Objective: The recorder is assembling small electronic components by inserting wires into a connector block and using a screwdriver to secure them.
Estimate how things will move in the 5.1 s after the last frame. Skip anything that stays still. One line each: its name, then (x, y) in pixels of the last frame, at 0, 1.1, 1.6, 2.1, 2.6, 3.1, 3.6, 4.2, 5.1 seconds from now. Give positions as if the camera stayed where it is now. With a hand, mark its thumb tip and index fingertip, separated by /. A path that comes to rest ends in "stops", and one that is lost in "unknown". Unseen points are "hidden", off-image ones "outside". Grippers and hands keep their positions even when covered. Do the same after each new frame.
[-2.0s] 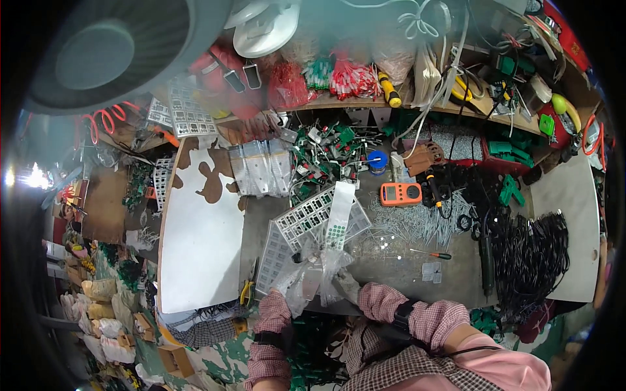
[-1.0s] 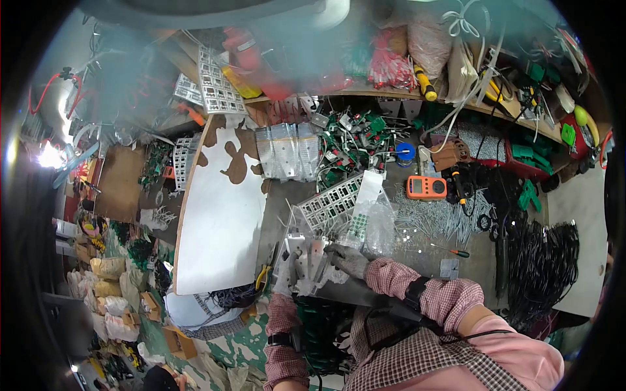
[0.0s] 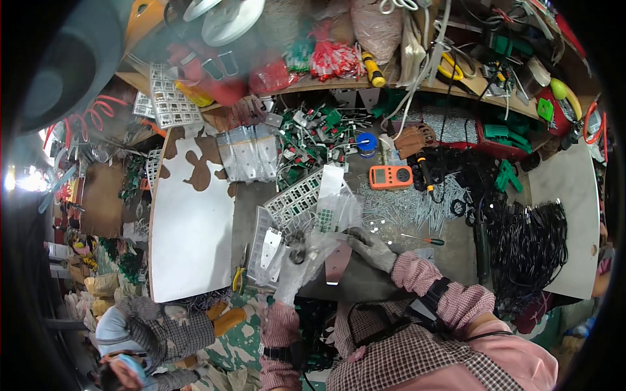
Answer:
tapered metal plate with two wires: (337, 262) (411, 247) (419, 245) (398, 262) (364, 290) (353, 278) stops
tapered metal plate with two wires: hidden (285, 263) (285, 263) (285, 263) (285, 263) (272, 256) (370, 246) (398, 218) (389, 244)
bubble wrap pouch: (313, 254) (354, 281) (385, 287) (395, 285) (364, 295) (350, 282) stops
bubble wrap pouch: hidden hidden hidden hidden hidden (341, 221) (349, 218) (330, 235) (345, 235)
left hand: (315, 254)/(304, 248) (376, 289)/(369, 279) (381, 284)/(378, 282) (393, 289)/(386, 274) (363, 280)/(353, 264) (289, 259)/(278, 250) (346, 233)/(343, 223) (312, 238)/(304, 236) (351, 260)/(348, 250)
right hand: (350, 242)/(347, 232) (429, 240)/(425, 232) (443, 230)/(433, 225) (414, 250)/(406, 240) (375, 284)/(372, 263) (372, 260)/(380, 250) (379, 234)/(384, 224) (427, 216)/(421, 208) (396, 243)/(399, 236)

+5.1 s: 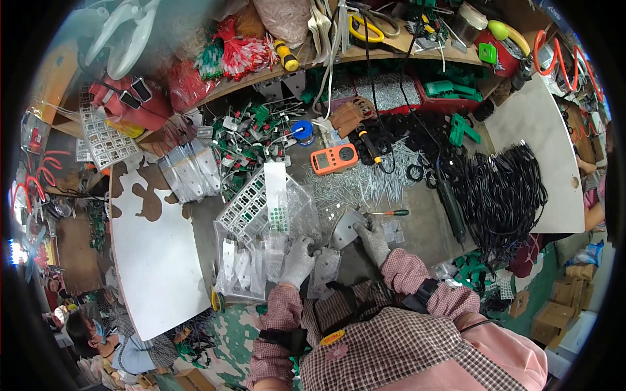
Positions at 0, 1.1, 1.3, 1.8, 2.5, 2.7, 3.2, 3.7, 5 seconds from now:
tapered metal plate with two wires: (347, 229) (327, 240) (325, 262) (327, 271) (326, 276) (326, 276) (326, 276) hidden hidden
tapered metal plate with two wires: (243, 268) (243, 268) (243, 268) (242, 269) (234, 264) (296, 239) (364, 218) (355, 219) (358, 228)
bubble wrap pouch: (304, 231) (327, 267) (326, 273) (327, 276) (325, 280) (325, 280) (325, 280) hidden hidden
bubble wrap pouch: hidden hidden hidden (291, 214) (291, 214) (291, 214) (293, 211) (319, 247) (332, 250)
left hand: (316, 254)/(311, 245) (314, 254)/(306, 240) (312, 260)/(301, 244) (256, 276)/(248, 274) (242, 273)/(237, 268) (305, 268)/(292, 255) (296, 228)/(290, 224) (333, 247)/(325, 250) (354, 247)/(347, 241)
right hand: (356, 226)/(359, 218) (332, 225)/(331, 208) (327, 252)/(324, 230) (336, 258)/(338, 233) (293, 264)/(289, 255) (301, 243)/(304, 228) (377, 209)/(371, 205) (365, 223)/(374, 210) (367, 230)/(368, 213)

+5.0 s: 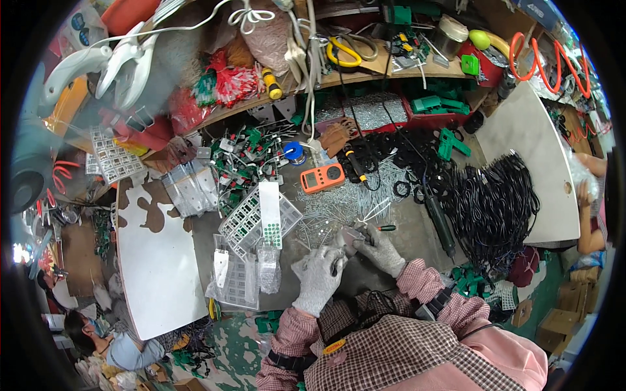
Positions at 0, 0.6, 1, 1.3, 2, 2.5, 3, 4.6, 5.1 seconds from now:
tapered metal plate with two wires: (344, 242) (318, 281) (323, 280) (316, 286) stops
tapered metal plate in clear sleeve: (220, 267) (220, 267) (220, 267) (220, 267) (216, 273) (215, 260) (201, 263) (203, 275) (203, 275)
bubble wrap pouch: (319, 262) (314, 286) (320, 284) (311, 294) stops
left hand: (342, 260)/(335, 254) (328, 289)/(317, 275) (293, 272)/(281, 265) (260, 271)/(253, 269) (234, 275)/(214, 265) (234, 256)/(207, 246) (218, 256)/(193, 253) (368, 339)/(361, 335) (253, 285)/(252, 284)
right hand: (355, 244)/(357, 227) (339, 283)/(339, 264) (332, 276)/(337, 251) (323, 252)/(328, 240) (274, 252)/(281, 237) (233, 233)/(226, 222) outside (360, 353)/(345, 344) (341, 315)/(330, 307)

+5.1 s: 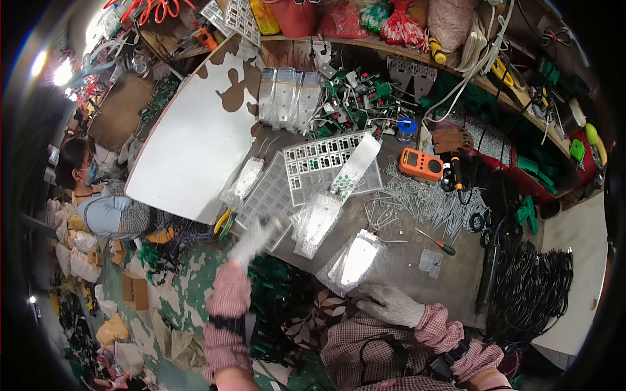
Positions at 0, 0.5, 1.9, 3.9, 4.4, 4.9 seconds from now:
stack of bubble-wrapped plates: (315, 225) (315, 225) (315, 225) (278, 226) hidden hidden
pair of clear compartment trays: (307, 180) (307, 180) (309, 119) (333, 136) stops
left hand: (275, 229)/(270, 229) (260, 174)/(253, 159) (289, 113)/(285, 95) (272, 271)/(270, 260) (311, 197)/(309, 186) (372, 177)/(367, 166)
right hand: (355, 310)/(346, 296) (320, 254)/(318, 237) (327, 133)/(326, 104) (280, 213)/(280, 220) (556, 96)/(540, 99) unknown

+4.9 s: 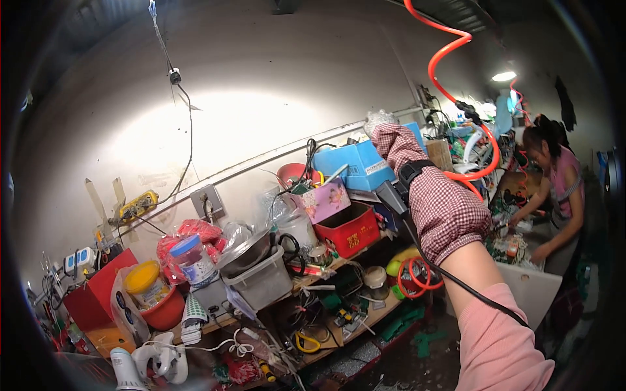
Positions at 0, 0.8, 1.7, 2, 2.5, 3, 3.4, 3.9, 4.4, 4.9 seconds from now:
bunch of short white sleeves: hidden hidden (370, 102) (395, 228) outside outside outside stops
right hand: (364, 126)/(369, 119) (363, 133)/(364, 126) (390, 139)/(387, 137) (381, 270)/(380, 270) outside outside outside outside outside outside

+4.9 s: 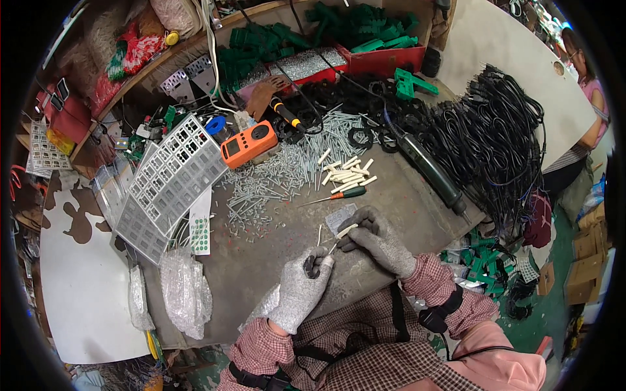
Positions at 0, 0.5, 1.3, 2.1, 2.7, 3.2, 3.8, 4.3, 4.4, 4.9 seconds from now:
tapered metal plate with two wires: (277, 300) (275, 300) (291, 304) (301, 308) (301, 306) (301, 308) (298, 303) (296, 299) (297, 300) (284, 304)
bubble wrap pouch: (264, 308) (264, 308) (255, 323) (295, 316) (296, 312) (297, 314) (256, 321) (255, 324) (255, 326) (275, 314)
stack of bubble-wrapped plates: (185, 293) (185, 293) (185, 293) (185, 293) (185, 293) (185, 293) (185, 293) (185, 293) (185, 293) (184, 276)
short white sleeve: (346, 231) (342, 234) (323, 270) (319, 276) (316, 281) (317, 281) (315, 282) (314, 282) (317, 281) (314, 273)
short white sleeve: hidden hidden (366, 184) (366, 184) (337, 227) (327, 233) (310, 267) (305, 270) stops
left hand: (330, 260)/(323, 255) (330, 259)/(323, 254) (311, 304)/(299, 276) (323, 275)/(309, 260) (320, 242)/(321, 245) (322, 243)/(322, 246) (315, 308)/(297, 266) (315, 303)/(286, 263) (317, 304)/(287, 263) (198, 275)/(154, 259)
right hand: (352, 232)/(350, 223) (346, 235)/(345, 222) (330, 264)/(327, 262) (366, 195)/(371, 184) (346, 228)/(339, 219) (338, 230)/(333, 225) (318, 266)/(311, 259) (311, 266)/(307, 265) (313, 265)/(309, 265) (350, 204)/(343, 195)

